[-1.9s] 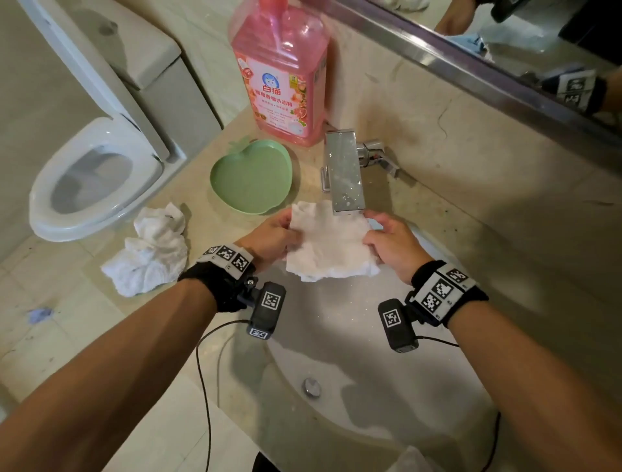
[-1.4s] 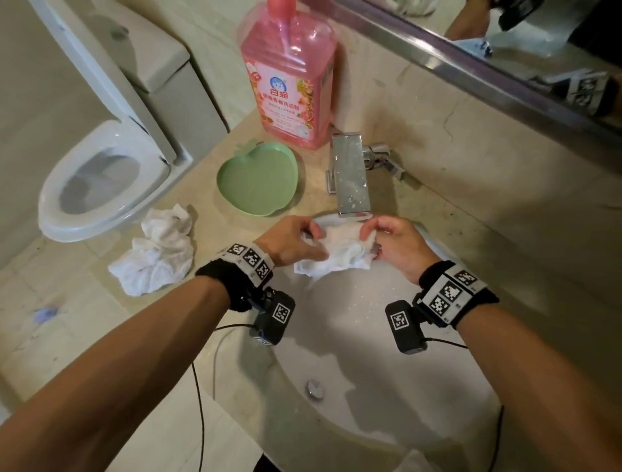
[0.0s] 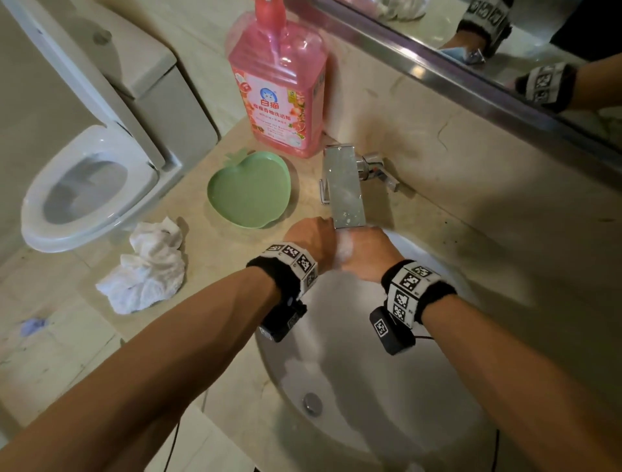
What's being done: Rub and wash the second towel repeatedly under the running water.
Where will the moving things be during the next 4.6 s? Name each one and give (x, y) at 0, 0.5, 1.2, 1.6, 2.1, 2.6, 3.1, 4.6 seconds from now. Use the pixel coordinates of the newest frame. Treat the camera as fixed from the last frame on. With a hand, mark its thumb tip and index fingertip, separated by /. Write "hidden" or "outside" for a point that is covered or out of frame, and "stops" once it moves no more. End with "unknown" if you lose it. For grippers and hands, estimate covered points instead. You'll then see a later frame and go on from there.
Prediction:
white towel: (341, 247) (352, 249) (330, 255) (354, 255) (337, 251) (328, 255) (374, 248) (344, 257)
left hand: (329, 242)/(322, 234) (321, 279)/(318, 280) (315, 256)/(311, 238) (338, 261)/(342, 236) (327, 232)/(320, 227) (320, 270)/(321, 227) (350, 242)/(350, 226) (328, 276)/(330, 242)
right hand: (331, 261)/(336, 251) (344, 267)/(351, 242) (340, 264)/(351, 261) (365, 268)/(355, 243) (351, 239)/(363, 236) (335, 246)/(327, 237) (384, 236)/(381, 234) (370, 281)/(350, 251)

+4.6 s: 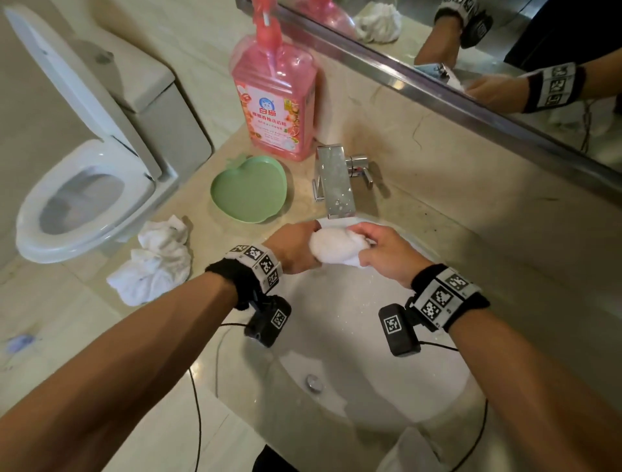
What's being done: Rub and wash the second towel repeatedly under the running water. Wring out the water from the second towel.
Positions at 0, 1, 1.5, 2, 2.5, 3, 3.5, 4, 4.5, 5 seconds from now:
white towel: (337, 244) (326, 293) (328, 281) (320, 277) (323, 277) (327, 294) (330, 297) (325, 303) (341, 283) (334, 307)
left hand: (323, 262)/(324, 233) (309, 292)/(309, 287) (301, 260)/(316, 247) (307, 278)/(304, 274) (313, 295)/(313, 281) (316, 272)/(312, 250) (311, 295)/(323, 283) (312, 318)/(310, 313) (323, 285)/(329, 256) (317, 318)/(318, 311)
right hand: (361, 263)/(342, 238) (335, 298)/(337, 295) (309, 298)/(306, 278) (309, 290)/(320, 290) (316, 289)/(321, 266) (302, 311)/(310, 299) (322, 316)/(331, 301) (329, 307)/(331, 292) (327, 305)/(333, 295) (337, 315)/(340, 301)

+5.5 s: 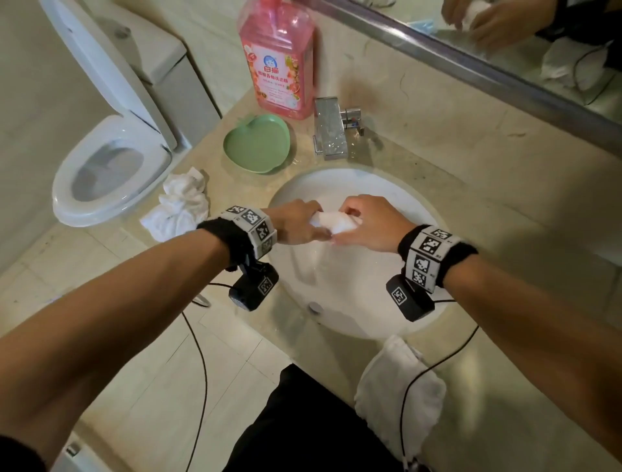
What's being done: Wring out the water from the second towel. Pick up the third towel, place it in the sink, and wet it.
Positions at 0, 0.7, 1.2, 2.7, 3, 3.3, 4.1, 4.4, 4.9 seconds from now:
white towel: (334, 222) (323, 210) (286, 235) (398, 385) (397, 378) stops
white towel: (178, 206) (178, 206) (178, 206) (178, 206) (178, 206) (180, 197) (175, 191) (202, 173) (242, 176)
left hand: (328, 237)/(320, 215) (320, 221)/(317, 198) (282, 213)/(281, 212) (378, 394)/(387, 362) (322, 304)/(325, 299) (184, 236)/(175, 211) (174, 152)/(169, 154) (178, 133)/(207, 161) (232, 159)/(239, 171)
right hand: (330, 241)/(341, 222) (331, 214)/(332, 194) (293, 231)/(299, 228) (421, 413)/(445, 400) (376, 316)/(386, 319) (223, 252)/(226, 244) (172, 188)/(191, 198) (195, 141)/(206, 136) (250, 142)/(256, 132)

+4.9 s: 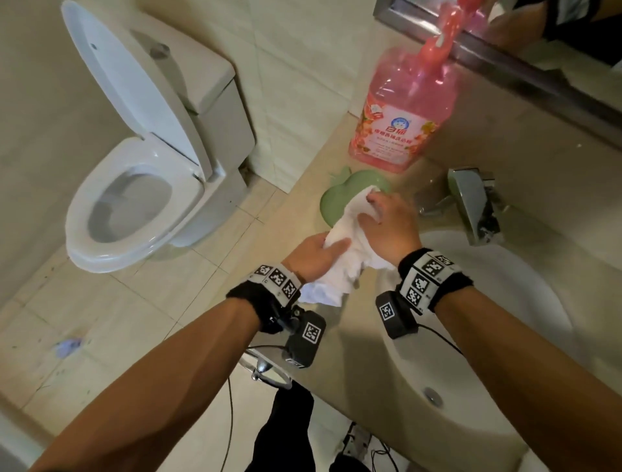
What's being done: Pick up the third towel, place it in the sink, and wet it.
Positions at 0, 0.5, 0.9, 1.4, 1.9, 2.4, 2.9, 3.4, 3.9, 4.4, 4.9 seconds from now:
white towel: (346, 249) (343, 251) (367, 275) (435, 311) (589, 326) (573, 295) (558, 306) (553, 349) (588, 329) (542, 332) (544, 319)
left hand: (348, 238)/(345, 245) (335, 225)/(337, 237) (361, 273)/(363, 267) (545, 307)/(522, 248) outside outside outside outside/(568, 379) outside (530, 404)/(523, 351) outside
right hand: (362, 213)/(363, 198) (361, 212)/(363, 204) (407, 255)/(408, 248) (529, 351)/(537, 327) outside outside outside outside outside outside outside

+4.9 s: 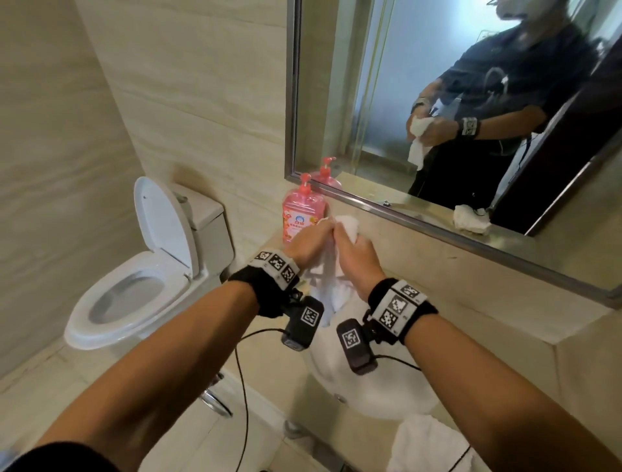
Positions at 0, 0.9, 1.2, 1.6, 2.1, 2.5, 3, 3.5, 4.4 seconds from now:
white towel: (330, 265) (332, 270) (332, 256) (339, 263) (339, 273) (329, 277) (333, 289) (338, 281) (344, 283)
left hand: (338, 221)/(342, 238) (318, 243)/(318, 251) (330, 230)/(334, 244) (349, 243)/(348, 259) (315, 270)/(315, 253) (328, 252)/(323, 252) (341, 250)/(324, 242) (319, 246)/(315, 247) (361, 236)/(360, 253)
right hand: (337, 220)/(331, 236) (354, 265)/(356, 265) (338, 244)/(340, 247) (348, 246)/(352, 253) (351, 291)/(356, 266) (348, 262)/(346, 262) (343, 262)/(355, 250) (365, 242)/(366, 248) (364, 213)/(355, 241)

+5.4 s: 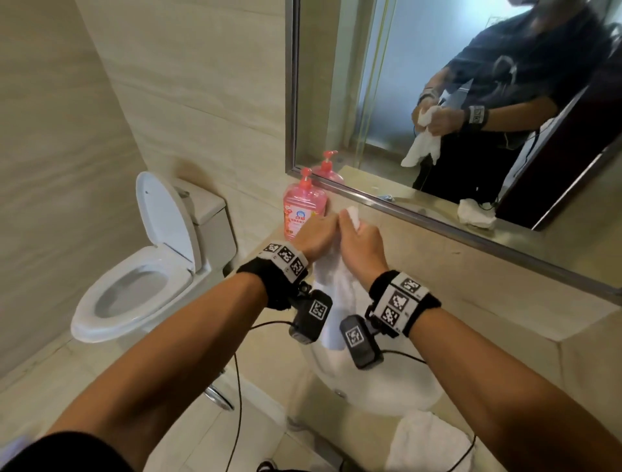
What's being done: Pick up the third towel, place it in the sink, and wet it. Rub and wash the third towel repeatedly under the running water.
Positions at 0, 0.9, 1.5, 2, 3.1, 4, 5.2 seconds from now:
white towel: (335, 272) (334, 259) (333, 267) (333, 261) (337, 293) (349, 285) (351, 285)
left hand: (341, 214)/(345, 229) (339, 212)/(343, 232) (306, 277)/(313, 259) (317, 235)/(317, 243) (334, 286)/(325, 280) (350, 278)/(345, 281) (353, 284)/(346, 278)
right hand: (347, 207)/(338, 233) (337, 222)/(334, 235) (334, 259)/(344, 250) (352, 265)/(353, 256) (353, 289)/(364, 307) (365, 259)/(355, 251) (356, 268)/(366, 279)

